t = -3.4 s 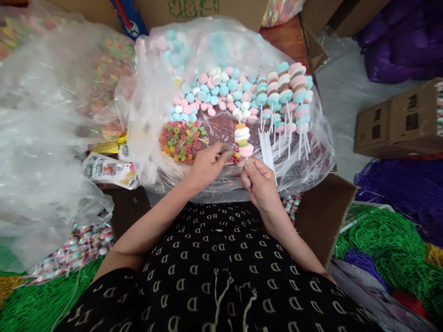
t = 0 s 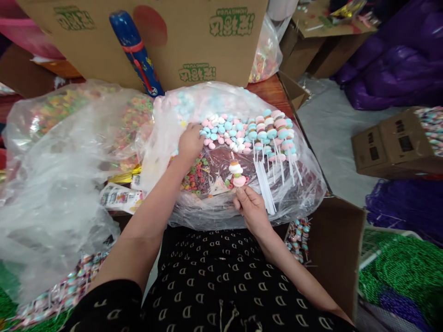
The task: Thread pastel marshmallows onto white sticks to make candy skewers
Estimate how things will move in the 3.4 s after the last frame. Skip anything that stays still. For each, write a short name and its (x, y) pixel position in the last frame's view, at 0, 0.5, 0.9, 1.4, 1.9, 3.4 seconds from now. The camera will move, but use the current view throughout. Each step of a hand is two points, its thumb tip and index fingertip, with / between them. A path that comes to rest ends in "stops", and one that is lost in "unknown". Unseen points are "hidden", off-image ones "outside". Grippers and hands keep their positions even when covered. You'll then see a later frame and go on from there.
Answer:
pink and white marshmallow skewer: (237, 173) (228, 154) (236, 155) (229, 159) (224, 183) (215, 181)
orange gummy ring: (234, 163) (222, 145) (233, 143) (224, 148) (217, 175) hidden
red gummy ring: (233, 160) (221, 142) (233, 139) (223, 146) (215, 173) hidden
blue marshmallow: hidden (222, 167) (229, 173) (223, 174) (212, 164) (207, 165)
white marshmallow: hidden hidden (221, 173) (224, 179) (213, 168) (208, 169)
left hand: (204, 136)/(204, 131) (224, 170)/(226, 165) (224, 177)/(222, 168) (227, 179)/(224, 174) (211, 168)/(210, 162) (205, 158)/(209, 161)
right hand: (237, 188)/(233, 199) (224, 171)/(224, 164) (228, 170)/(228, 174) (223, 172)/(225, 175) (229, 198)/(226, 206) (217, 195)/(217, 207)

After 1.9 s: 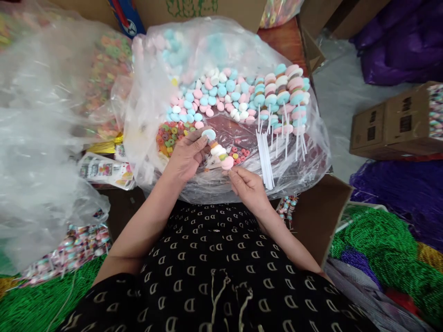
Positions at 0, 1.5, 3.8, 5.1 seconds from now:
pink and white marshmallow skewer: (222, 156) (212, 153) (251, 91) (251, 91)
blue marshmallow: (208, 135) (203, 134) (255, 72) (255, 72)
left hand: (209, 137)/(207, 130) (202, 124)/(206, 129) (200, 130)/(200, 128) (200, 130)/(200, 131)
right hand: (228, 172)/(223, 180) (214, 168)/(213, 181) (270, 104)/(261, 112) (259, 175)/(258, 175)

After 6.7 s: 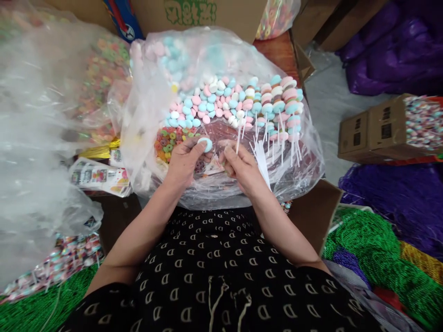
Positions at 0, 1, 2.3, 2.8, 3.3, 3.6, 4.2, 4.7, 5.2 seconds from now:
white skewer stick: hidden (217, 163) (222, 168) (222, 165) (222, 170) (224, 171) (228, 167) (231, 167) (226, 169)
blue marshmallow: (205, 144) (203, 146) (197, 144) (209, 149) (214, 155) (221, 160) (226, 158) (230, 160) (222, 164)
pink marshmallow: hidden hidden hidden hidden (212, 153) (219, 157) (224, 155) (228, 157) (220, 160)
left hand: (211, 141)/(208, 139) (208, 146)/(205, 139) (199, 141)/(201, 139) (214, 151)/(212, 141) (210, 159)/(216, 148) (214, 162)/(223, 153) (218, 160)/(227, 148) (199, 139)/(199, 142) (204, 146)/(203, 138)

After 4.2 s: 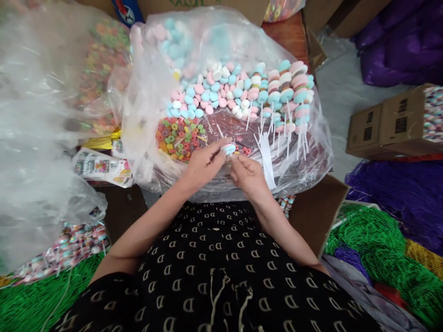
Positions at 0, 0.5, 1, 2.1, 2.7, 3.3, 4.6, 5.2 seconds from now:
white skewer stick: (232, 159) (235, 159) (229, 161) (227, 164) stops
blue marshmallow: (229, 149) (233, 151) (226, 155) (223, 158) (224, 162) stops
pink marshmallow: (228, 147) (231, 148) (224, 152) (222, 155) (222, 159) stops
green gummy ring: hidden hidden (209, 130) (209, 133) (208, 138) (205, 136) (209, 143) (211, 144)
left hand: (221, 152)/(231, 139) (202, 130)/(202, 134) (207, 137)/(206, 129) (207, 133)/(205, 136) (209, 143)/(204, 139) (207, 133)/(199, 134) (208, 146)/(214, 143) (212, 142)/(204, 136)
right hand: (227, 154)/(228, 167) (231, 158)/(226, 165) (226, 163)/(220, 169) (225, 167)/(221, 174) (227, 171)/(222, 179) stops

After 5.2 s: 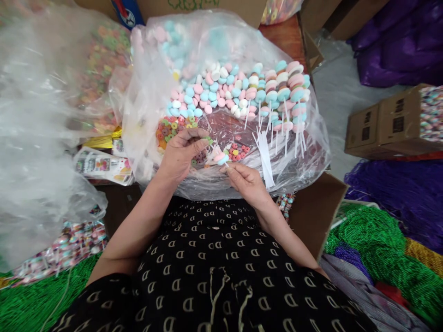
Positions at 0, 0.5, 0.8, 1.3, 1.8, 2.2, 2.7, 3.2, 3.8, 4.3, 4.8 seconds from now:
white skewer stick: (226, 165) (229, 164) (226, 165) (222, 165) (219, 167) (217, 168) (218, 170) (217, 172) (226, 165) (235, 147) (235, 148)
blue marshmallow: (224, 160) (226, 159) (223, 161) (220, 160) (217, 162) (215, 164) (216, 165) (216, 166) (225, 161) (235, 142) (234, 144)
pink marshmallow: (221, 157) (224, 155) (220, 157) (218, 157) (215, 158) (214, 159) (214, 160) (215, 162) (225, 157) (234, 138) (234, 140)
green gummy ring: (210, 142) (215, 139) (211, 145) (209, 146) (209, 148) (208, 149) (210, 149) (211, 150) (224, 153) (234, 133) (234, 135)
green gummy ring: hidden (204, 137) (206, 137) (205, 138) (207, 138) (205, 138) (207, 140) (209, 142) (223, 150) (233, 130) (234, 132)
left hand: (211, 140)/(204, 135) (207, 132)/(199, 133) (209, 140)/(201, 136) (205, 131)/(200, 134) (203, 128)/(212, 134) (202, 130)/(210, 125) (201, 140)/(208, 131) (203, 140)/(210, 134) (224, 148)/(230, 149) (201, 121)/(208, 121) (200, 114)/(203, 114)
right hand: (225, 168)/(219, 175) (228, 167)/(219, 173) (225, 169)/(220, 177) (221, 169)/(214, 176) (217, 169)/(210, 176) (216, 169)/(211, 179) (216, 173)/(211, 181) (216, 173)/(211, 181) (222, 164)/(221, 176) (233, 144)/(228, 154) (232, 147)/(226, 157)

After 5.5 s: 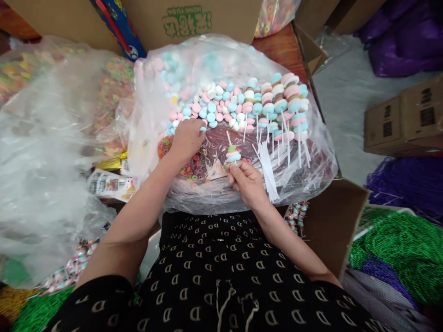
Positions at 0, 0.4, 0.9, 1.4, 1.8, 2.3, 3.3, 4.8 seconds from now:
white skewer stick: (235, 162) (232, 151) (234, 155) (233, 155) (234, 154) (237, 154) (229, 158) (230, 186)
blue marshmallow: (234, 158) (231, 145) (233, 148) (232, 149) (234, 148) (237, 148) (228, 153) (228, 180)
pink marshmallow: (233, 154) (229, 141) (232, 144) (231, 144) (233, 144) (236, 143) (227, 149) (225, 176)
green gummy ring: (232, 149) (228, 136) (232, 139) (229, 139) (231, 138) (235, 138) (224, 144) (222, 171)
green gummy ring: (231, 147) (228, 133) (231, 136) (229, 137) (230, 136) (235, 135) (223, 142) (220, 169)
pink marshmallow: hidden (220, 156) (218, 161) (215, 159) (218, 160) (221, 160) (212, 160) (210, 159)
blue marshmallow: (203, 129) (212, 153) (214, 159) (214, 162) (215, 161) (218, 165) (211, 158) (208, 156)
left hand: (202, 135)/(207, 133) (217, 154)/(213, 149) (216, 154)/(221, 154) (220, 159)/(220, 151) (217, 160)/(220, 153) (218, 160)/(217, 158) (219, 158)/(220, 156) (214, 158)/(212, 149)
right hand: (229, 163)/(228, 172) (219, 153)/(219, 156) (217, 158)/(223, 160) (222, 159)/(220, 158) (219, 160)/(222, 161) (221, 158)/(228, 163) (226, 163)/(219, 164) (229, 190)/(221, 192)

